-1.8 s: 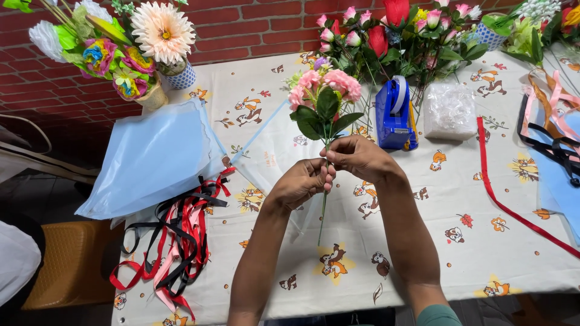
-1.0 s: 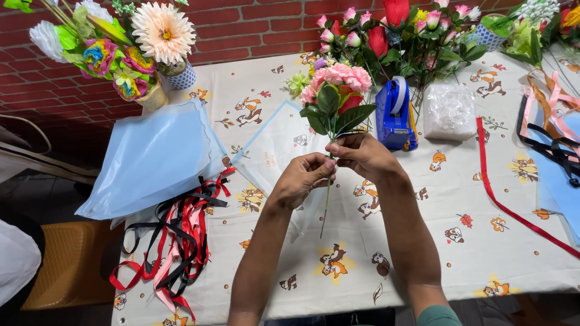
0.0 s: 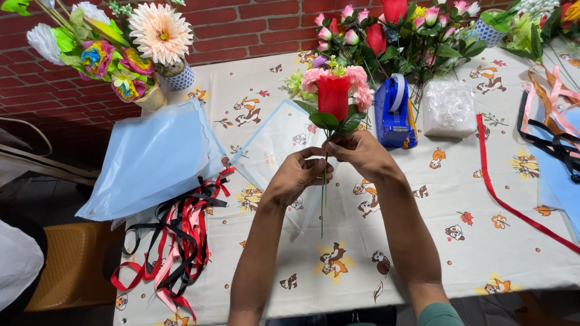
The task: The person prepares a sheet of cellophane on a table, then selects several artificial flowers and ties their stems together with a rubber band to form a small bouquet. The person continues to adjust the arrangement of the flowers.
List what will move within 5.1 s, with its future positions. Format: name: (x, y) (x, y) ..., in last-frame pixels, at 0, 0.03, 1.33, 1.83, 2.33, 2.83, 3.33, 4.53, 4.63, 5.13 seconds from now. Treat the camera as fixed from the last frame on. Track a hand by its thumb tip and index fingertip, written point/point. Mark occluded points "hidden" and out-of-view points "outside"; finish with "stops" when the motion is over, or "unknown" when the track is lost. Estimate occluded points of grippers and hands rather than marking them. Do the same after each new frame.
bouquet of red rose and pink artificial flowers: (333, 110) (332, 111) (326, 109) (329, 107) (328, 109) (331, 109) (325, 115) (301, 110) (303, 110) (293, 107)
left hand: (327, 159)/(328, 160) (328, 158)/(327, 157) (322, 156)/(327, 159) (323, 154)/(324, 154) (326, 159)/(328, 161) (325, 156)/(328, 161) (322, 155)/(327, 160) (315, 149)/(314, 148) (313, 148)/(312, 149) (310, 146)/(309, 145)
right hand: (323, 147)/(326, 150) (323, 146)/(327, 150) (320, 146)/(320, 152) (318, 143)/(322, 144) (323, 145)/(324, 150) (323, 143)/(321, 153) (318, 144)/(321, 151) (312, 164)/(314, 159) (308, 165)/(312, 157) (308, 165)/(308, 161)

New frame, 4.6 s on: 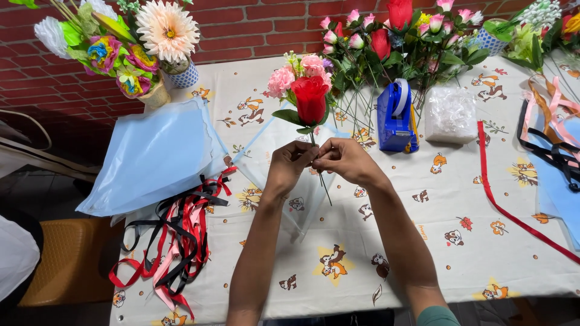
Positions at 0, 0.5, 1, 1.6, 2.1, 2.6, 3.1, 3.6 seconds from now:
bouquet of red rose and pink artificial flowers: (308, 110) (299, 107) (286, 109) (292, 101) (319, 100) (329, 97) (337, 95) (336, 94)
left hand: (317, 148)/(316, 149) (314, 146)/(313, 145) (313, 146)/(308, 138) (317, 146)/(316, 141) (323, 154)/(322, 148) (327, 154)/(329, 155) (325, 154)/(331, 156) (326, 154)/(333, 159)
right hand: (311, 165)/(316, 157) (311, 164)/(311, 161) (314, 166)/(312, 160) (313, 162)/(312, 153) (318, 144)/(317, 140) (322, 137)/(322, 136) (324, 140)/(326, 135) (324, 141)/(327, 135)

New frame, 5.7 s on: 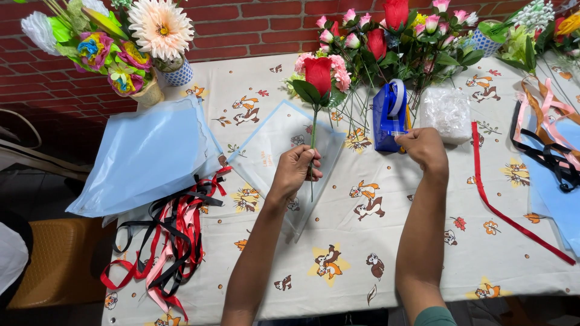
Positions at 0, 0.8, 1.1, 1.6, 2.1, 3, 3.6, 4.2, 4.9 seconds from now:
bouquet of red rose and pink artificial flowers: (318, 93) (334, 98) (337, 101) (339, 100) (344, 103) (351, 106) (349, 103) (340, 96) (349, 98)
left hand: (314, 151)/(319, 157) (319, 155)/(325, 162) (321, 156)/(326, 163) (321, 157)/(327, 164) (324, 159)/(329, 166) (319, 160)/(323, 168) (315, 157)/(319, 165) (312, 153)/(318, 160) (319, 155)/(321, 164)
right hand: (397, 139)/(400, 139) (336, 151)/(331, 147) (329, 151)/(330, 136) (326, 148)/(331, 135) (327, 150)/(336, 141) (322, 151)/(321, 154) (323, 146)/(319, 146) (313, 148)/(313, 144) (317, 153)/(322, 155)

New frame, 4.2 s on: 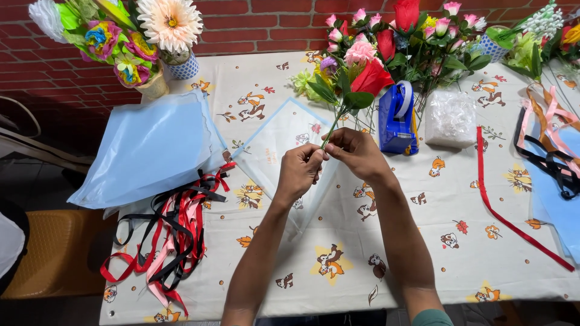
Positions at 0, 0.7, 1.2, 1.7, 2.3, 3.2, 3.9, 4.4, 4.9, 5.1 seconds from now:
bouquet of red rose and pink artificial flowers: (352, 95) (363, 98) (355, 93) (344, 92) (344, 93) (349, 93) (334, 93) (322, 98) (326, 103) (327, 104)
left hand: (321, 152)/(327, 159) (329, 154)/(331, 163) (332, 160)/(334, 162) (331, 157)/(333, 160) (330, 157)/(333, 161) (330, 156)/(331, 155) (327, 153)/(328, 154) (325, 156)/(325, 158) (327, 163)/(327, 165) (326, 165)/(325, 166)
right hand: (323, 147)/(323, 143) (328, 151)/(332, 154) (328, 150)/(333, 152) (330, 149)/(328, 147) (328, 150)/(327, 148) (329, 147)/(333, 149) (329, 141)/(323, 147) (317, 149)/(315, 150) (326, 137)/(325, 137) (326, 138)/(324, 141)

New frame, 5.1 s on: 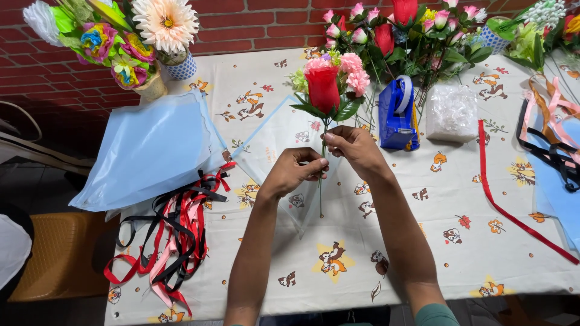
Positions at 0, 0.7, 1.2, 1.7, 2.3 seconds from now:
right hand: (326, 135)/(324, 139) (327, 137)/(326, 136) (322, 144)/(323, 138) (319, 150)/(318, 143) (319, 154)/(318, 144)

